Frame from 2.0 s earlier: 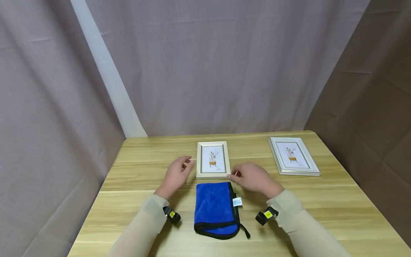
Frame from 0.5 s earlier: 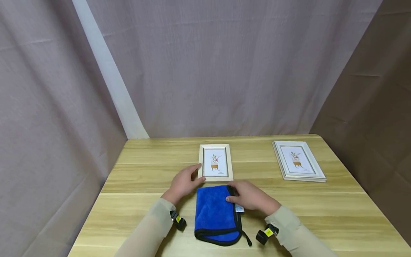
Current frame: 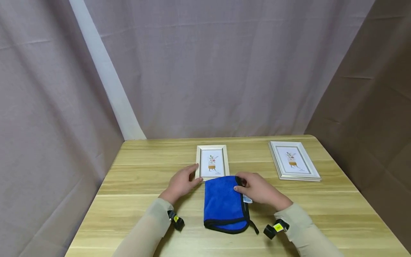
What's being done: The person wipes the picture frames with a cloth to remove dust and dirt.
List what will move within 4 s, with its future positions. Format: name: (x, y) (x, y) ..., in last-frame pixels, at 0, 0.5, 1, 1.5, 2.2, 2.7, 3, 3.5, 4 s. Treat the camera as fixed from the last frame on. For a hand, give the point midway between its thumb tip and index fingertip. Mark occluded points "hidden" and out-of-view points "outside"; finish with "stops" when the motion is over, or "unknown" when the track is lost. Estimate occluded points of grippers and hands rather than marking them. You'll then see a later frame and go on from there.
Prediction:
blue cloth with black trim: (225, 203) (248, 196) (248, 197) (247, 197) (245, 194) (242, 188) (241, 183) (239, 169) (237, 161)
right hand: (241, 185) (262, 178) (261, 171) (238, 189) (234, 183) (233, 176) (232, 171) (230, 160) (229, 153)

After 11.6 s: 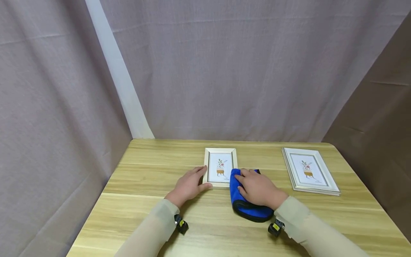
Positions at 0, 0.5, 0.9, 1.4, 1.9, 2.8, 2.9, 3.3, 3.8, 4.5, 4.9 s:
blue cloth with black trim: (250, 194) (251, 200) (250, 199) (247, 197) (245, 195) (243, 185) (243, 184) (242, 175) (241, 171) (240, 170) (238, 168)
right hand: (243, 181) (243, 187) (241, 186) (237, 184) (236, 180) (235, 170) (235, 169) (236, 162) (235, 158) stops

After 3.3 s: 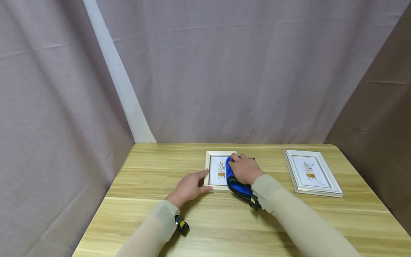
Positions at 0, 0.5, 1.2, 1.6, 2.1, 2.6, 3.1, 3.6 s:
blue cloth with black trim: (243, 178) (243, 174) (242, 172) (239, 170) (236, 169) stops
right hand: (237, 165) (236, 161) (234, 161) (233, 160) (229, 161) (225, 164) stops

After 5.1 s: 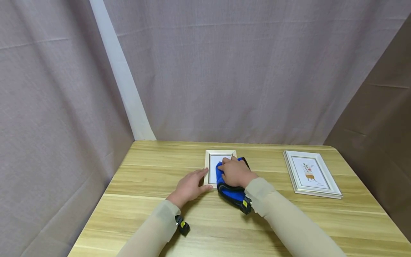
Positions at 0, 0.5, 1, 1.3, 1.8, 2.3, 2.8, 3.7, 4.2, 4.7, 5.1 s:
blue cloth with black trim: (234, 181) (234, 187) (234, 192) (233, 193) (231, 193) (231, 193) (230, 190) (228, 181) (227, 175) stops
right hand: (226, 171) (226, 176) (225, 179) (225, 180) (220, 181) (219, 182) (219, 179) (218, 172) (219, 165) (218, 161) (218, 161)

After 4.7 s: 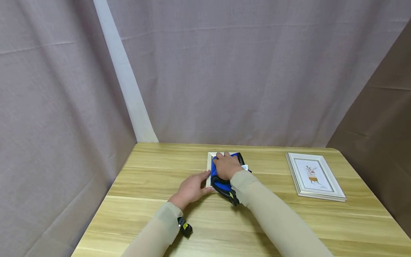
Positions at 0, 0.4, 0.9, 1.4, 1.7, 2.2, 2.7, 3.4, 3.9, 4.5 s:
blue cloth with black trim: (229, 175) (229, 175) (228, 175) (229, 179) (231, 184) (232, 189) (234, 195) (237, 200) (239, 201) (247, 204)
right hand: (220, 163) (220, 163) (221, 163) (222, 168) (223, 172) (223, 177) (224, 184) (226, 189) (228, 190) (238, 191)

